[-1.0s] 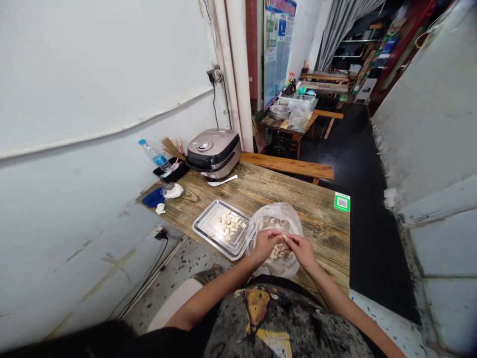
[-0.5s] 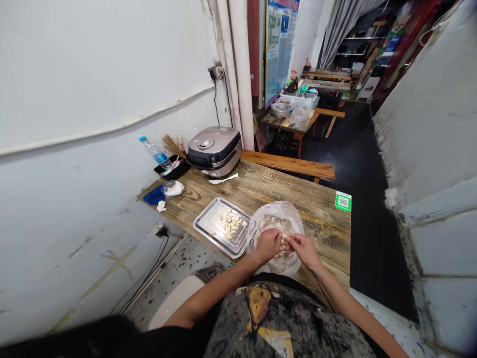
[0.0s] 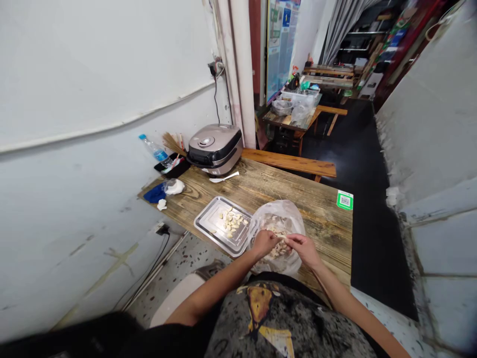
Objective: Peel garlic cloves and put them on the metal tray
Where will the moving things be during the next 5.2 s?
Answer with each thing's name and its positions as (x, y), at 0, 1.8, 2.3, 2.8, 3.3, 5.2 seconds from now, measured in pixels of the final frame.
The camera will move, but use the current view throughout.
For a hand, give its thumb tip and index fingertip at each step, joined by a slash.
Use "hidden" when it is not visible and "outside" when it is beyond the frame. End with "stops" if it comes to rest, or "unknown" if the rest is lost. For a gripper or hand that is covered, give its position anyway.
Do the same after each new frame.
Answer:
garlic clove: (282, 237) (291, 241) (290, 236) (290, 233) (281, 232) (290, 232)
left hand: (279, 239)/(279, 243) (291, 239)/(292, 240) (290, 235)/(291, 233) (288, 235)/(287, 231) (281, 231)/(281, 229) (289, 233)/(290, 237)
right hand: (285, 240)/(283, 238) (292, 235)/(294, 246) (292, 233)/(292, 243) (293, 229)/(290, 237) (283, 236)/(279, 231) (291, 228)/(291, 240)

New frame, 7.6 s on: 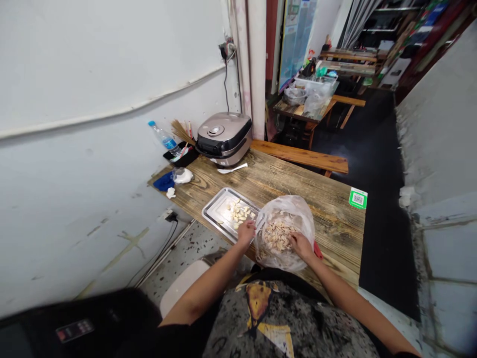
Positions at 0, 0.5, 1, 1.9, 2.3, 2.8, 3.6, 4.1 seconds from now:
right hand: (289, 237)/(288, 241) (290, 238)/(288, 233) (293, 235)/(290, 234) (297, 233)/(293, 232) (295, 233)/(293, 235) (294, 229)/(291, 230) (295, 231)/(294, 237) (292, 231)/(290, 229)

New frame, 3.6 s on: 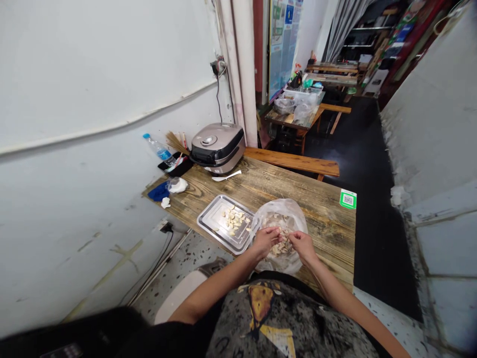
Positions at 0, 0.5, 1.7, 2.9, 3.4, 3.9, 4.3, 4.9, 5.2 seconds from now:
left hand: (281, 231)/(281, 229) (283, 232)/(283, 232) (287, 235)/(289, 234) (285, 234)/(285, 234) (282, 231)/(281, 230) (285, 231)/(285, 229) (284, 231)/(284, 229) (288, 233)/(290, 229) (288, 234)/(291, 231)

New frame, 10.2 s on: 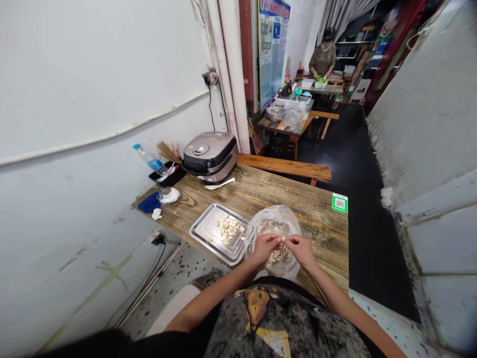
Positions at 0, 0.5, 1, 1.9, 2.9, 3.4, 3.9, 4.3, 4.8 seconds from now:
garlic clove: (283, 239) (281, 238) (280, 236) (283, 237) (276, 239) (281, 237) (237, 225) hidden hidden
left hand: (283, 239)/(283, 238) (280, 238)/(280, 239) (279, 237)/(278, 237) (280, 238)/(280, 238) (276, 238)/(277, 239) (279, 237)/(279, 236) (238, 224)/(239, 228) (249, 237)/(250, 241) (264, 254)/(262, 261)
right hand: (285, 240)/(283, 241) (285, 240)/(283, 242) (283, 237)/(279, 239) (284, 237)/(282, 241) (279, 241)/(276, 236) (282, 237)/(283, 240) (280, 248)/(277, 250) (271, 251)/(268, 250) (268, 248)/(267, 246)

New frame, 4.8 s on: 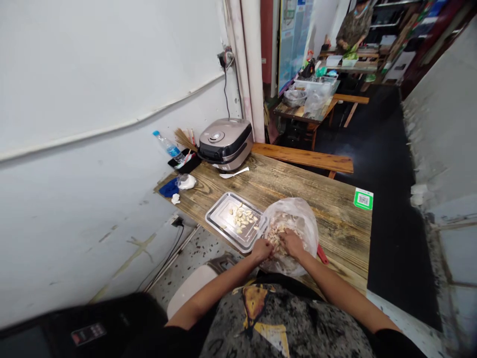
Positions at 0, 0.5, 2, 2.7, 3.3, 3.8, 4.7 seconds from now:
garlic clove: (280, 235) (281, 239) (291, 235) (301, 237) (296, 235) stops
left hand: (277, 246)/(275, 253) (283, 241)/(283, 242) (291, 236)/(291, 240) (300, 241)/(303, 238) (298, 238)/(300, 237) (293, 235)/(293, 234) (296, 238)/(296, 239)
right hand: (282, 241)/(281, 238) (285, 241)/(285, 242) (294, 241)/(288, 237) (302, 239)/(296, 242) (300, 235)/(297, 245) (295, 234)/(292, 233) (298, 236)/(295, 237)

